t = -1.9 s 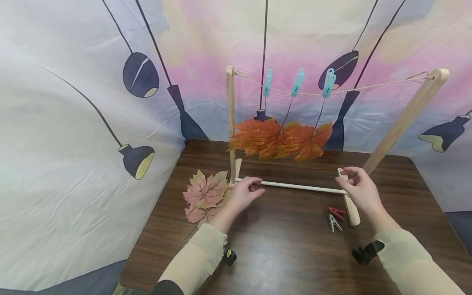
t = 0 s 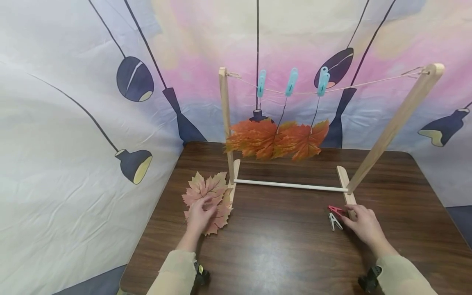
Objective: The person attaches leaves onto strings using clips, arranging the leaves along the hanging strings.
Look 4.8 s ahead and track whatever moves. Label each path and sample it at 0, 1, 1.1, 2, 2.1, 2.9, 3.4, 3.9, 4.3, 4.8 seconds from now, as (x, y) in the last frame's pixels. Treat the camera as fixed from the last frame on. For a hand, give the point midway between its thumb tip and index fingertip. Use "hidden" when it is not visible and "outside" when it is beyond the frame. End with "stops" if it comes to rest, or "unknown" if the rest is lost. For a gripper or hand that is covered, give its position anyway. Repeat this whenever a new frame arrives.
orange maple leaf with pale pink underside: (205, 189) (205, 189) (205, 189) (205, 189) (205, 189) (205, 189) (203, 187) (204, 184) (211, 179) (212, 175)
left hand: (208, 202) (182, 218) (181, 219) (181, 222) (180, 222) (173, 230) (173, 222) (171, 197) (191, 182) (202, 176)

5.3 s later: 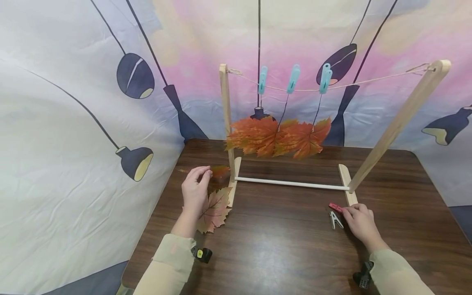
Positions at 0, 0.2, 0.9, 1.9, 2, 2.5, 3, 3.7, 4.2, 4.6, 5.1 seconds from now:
orange maple leaf with pale pink underside: (215, 175) (216, 169) (233, 177) (257, 183) (260, 183) (269, 179) (278, 174) (299, 164) (309, 159) (322, 156) (339, 153)
red clothespin: (337, 208) (337, 208) (338, 209) (348, 197) (349, 192) (354, 182) (357, 172) (365, 153) (370, 142) (375, 131) (382, 111)
left hand: (203, 169) (205, 168) (220, 170) (249, 163) (252, 161) (265, 155) (278, 150) (301, 132) (316, 129) (330, 124) (342, 113)
right hand: (339, 212) (338, 213) (338, 214) (342, 192) (344, 188) (349, 176) (352, 165) (360, 144) (369, 130) (377, 117) (383, 93)

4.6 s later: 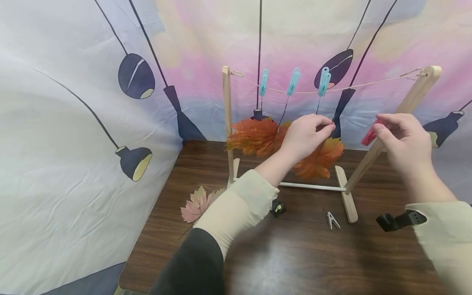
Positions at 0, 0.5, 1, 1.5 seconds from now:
orange maple leaf with pale pink underside: (320, 157) (336, 154) (339, 145) (340, 144)
red clothespin: (372, 133) (378, 113) (384, 85) (374, 71)
left hand: (329, 125) (340, 115) (347, 107) (348, 103)
right hand: (373, 119) (379, 96) (386, 70) (374, 55)

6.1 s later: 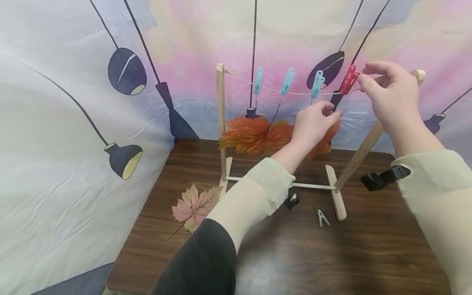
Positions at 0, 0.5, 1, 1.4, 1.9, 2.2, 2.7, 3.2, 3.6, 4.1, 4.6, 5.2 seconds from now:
left hand: (334, 110) (321, 119) (315, 131) (305, 143) (295, 155) (284, 161) (269, 172) (254, 182) (239, 188) (218, 196) (206, 202) (192, 209)
right hand: (356, 71) (348, 96) (338, 118) (328, 140) (321, 153) (317, 164) (314, 180) (313, 195) (314, 204) (315, 213) (316, 220) (320, 222)

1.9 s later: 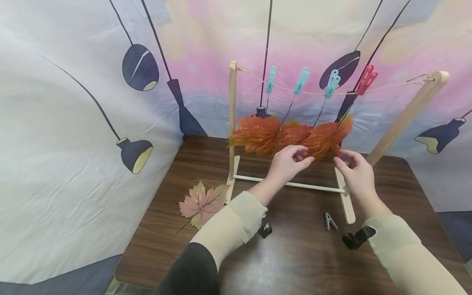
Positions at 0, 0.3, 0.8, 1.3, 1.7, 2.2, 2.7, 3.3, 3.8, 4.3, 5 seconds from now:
left hand: (305, 155) (294, 162) (278, 172) (262, 181) (247, 187) (225, 194) (213, 200) (199, 206) (186, 213) (180, 221) (178, 228)
right hand: (332, 155) (327, 166) (323, 182) (322, 197) (323, 207) (324, 216) (324, 223) (328, 225) stops

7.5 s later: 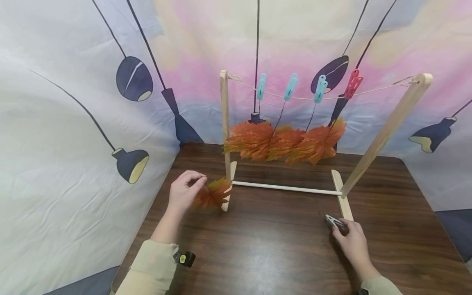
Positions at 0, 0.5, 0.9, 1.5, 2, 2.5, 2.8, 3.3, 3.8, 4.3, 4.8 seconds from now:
orange maple leaf with pale pink underside: (212, 193) (234, 189) (244, 188) (255, 183) (259, 179) (268, 172) (273, 169) (279, 165) (290, 161) (296, 160) (312, 152)
white clothespin: (334, 222) (345, 214) (349, 208) (350, 197) (357, 183) (362, 169) (365, 162) (367, 159) (375, 145) (388, 129) (396, 106)
left hand: (198, 180) (222, 173) (235, 170) (249, 164) (253, 158) (262, 146) (268, 143) (276, 136) (290, 131) (302, 130) (330, 121)
right hand: (334, 226) (341, 212) (345, 206) (350, 190) (351, 179) (355, 165) (361, 158) (362, 150) (371, 133) (389, 112) (402, 83)

